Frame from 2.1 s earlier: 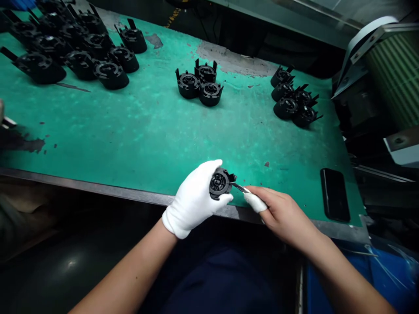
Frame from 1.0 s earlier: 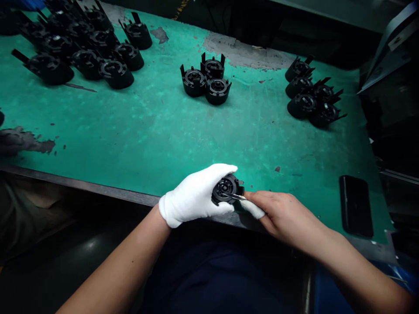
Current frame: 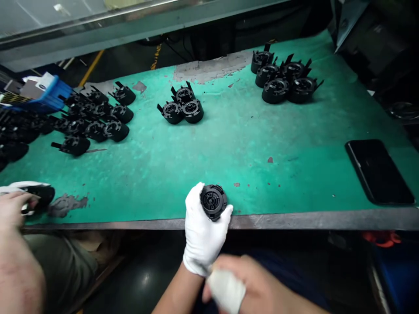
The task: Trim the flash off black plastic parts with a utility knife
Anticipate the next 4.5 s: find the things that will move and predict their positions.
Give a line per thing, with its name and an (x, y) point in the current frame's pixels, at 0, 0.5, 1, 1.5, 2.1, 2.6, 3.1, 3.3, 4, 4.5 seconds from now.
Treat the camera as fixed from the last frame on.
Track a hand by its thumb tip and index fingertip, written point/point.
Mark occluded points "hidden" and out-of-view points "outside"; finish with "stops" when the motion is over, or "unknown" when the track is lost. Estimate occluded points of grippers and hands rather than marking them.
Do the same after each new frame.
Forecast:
black round plastic part: (213, 201) (212, 203) (202, 195) (208, 188) (210, 190) (198, 205) (216, 250) (221, 242) (221, 229) (220, 226)
slim metal utility knife: (213, 272) (231, 250) (251, 194) (236, 195) (237, 189) (243, 210) (251, 239) (254, 245) (246, 234) (237, 229)
left hand: (228, 206)/(201, 185) (227, 208)/(199, 189) (194, 204)/(188, 176) (220, 196)/(201, 170) (219, 196)/(201, 171) (222, 222)/(200, 180) (237, 283)/(203, 220) (221, 257)/(208, 223) (221, 233)/(215, 213) (227, 238)/(217, 214)
right hand: (216, 284)/(215, 285) (232, 248)/(231, 268) (254, 204)/(243, 193) (251, 198)/(234, 189) (253, 192)/(234, 185) unknown

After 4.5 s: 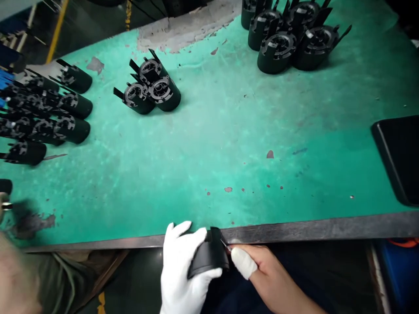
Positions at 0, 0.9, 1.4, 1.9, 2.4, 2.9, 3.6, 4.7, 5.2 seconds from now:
black round plastic part: (208, 253) (229, 307) (204, 264) (203, 257) (201, 258) (201, 257) (200, 259) (143, 162) (126, 116)
slim metal utility knife: (230, 249) (245, 279) (234, 260) (224, 248) (224, 250) (224, 250) (220, 251) hidden hidden
right hand: (235, 252)/(237, 276) outside/(202, 299) (242, 268)/(222, 261) (226, 257)/(218, 267) (226, 255)/(222, 270) (228, 251)/(226, 273) (224, 253)/(217, 266) unknown

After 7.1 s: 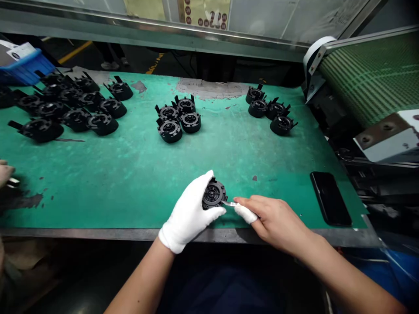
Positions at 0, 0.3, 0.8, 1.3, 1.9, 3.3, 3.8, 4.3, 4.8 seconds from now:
black round plastic part: (213, 194) (219, 199) (215, 188) (217, 188) (217, 197) (229, 203) (229, 203) (228, 202) (224, 208)
slim metal utility knife: (234, 205) (255, 180) (236, 187) (270, 162) (248, 192) (244, 206) (244, 205) (244, 198) (238, 211)
left hand: (222, 210)/(211, 174) (215, 209)/(226, 178) (228, 202)/(211, 165) (226, 205)/(216, 170) (224, 212)/(213, 175) (247, 214)/(227, 180) (246, 210)/(226, 181) (246, 213)/(227, 183) (241, 232)/(218, 179)
right hand: (248, 211)/(234, 200) (268, 189)/(256, 179) (249, 191)/(235, 187) (282, 173)/(269, 163) (242, 203)/(233, 187) (263, 214)/(244, 201) (263, 219)/(247, 200) (262, 208)/(249, 194) (250, 217)/(238, 211)

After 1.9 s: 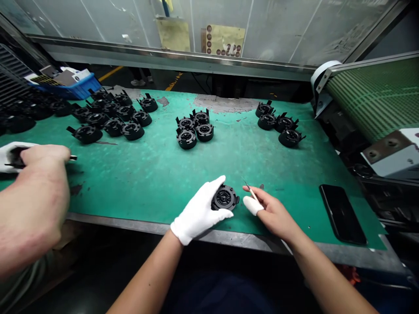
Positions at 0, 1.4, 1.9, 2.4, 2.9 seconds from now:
black round plastic part: (225, 199) (235, 207) (235, 207) (235, 206) (231, 211)
slim metal utility knife: (254, 196) (250, 209) (250, 209) (250, 202) (244, 213)
left hand: (231, 212)/(223, 177) (252, 216)/(235, 184) (251, 212)/(234, 184) (251, 215)/(234, 186) (246, 231)/(227, 181)
right hand: (249, 205)/(241, 191) (268, 219)/(250, 205) (268, 223)/(254, 204) (268, 213)/(255, 199) (256, 220)/(244, 214)

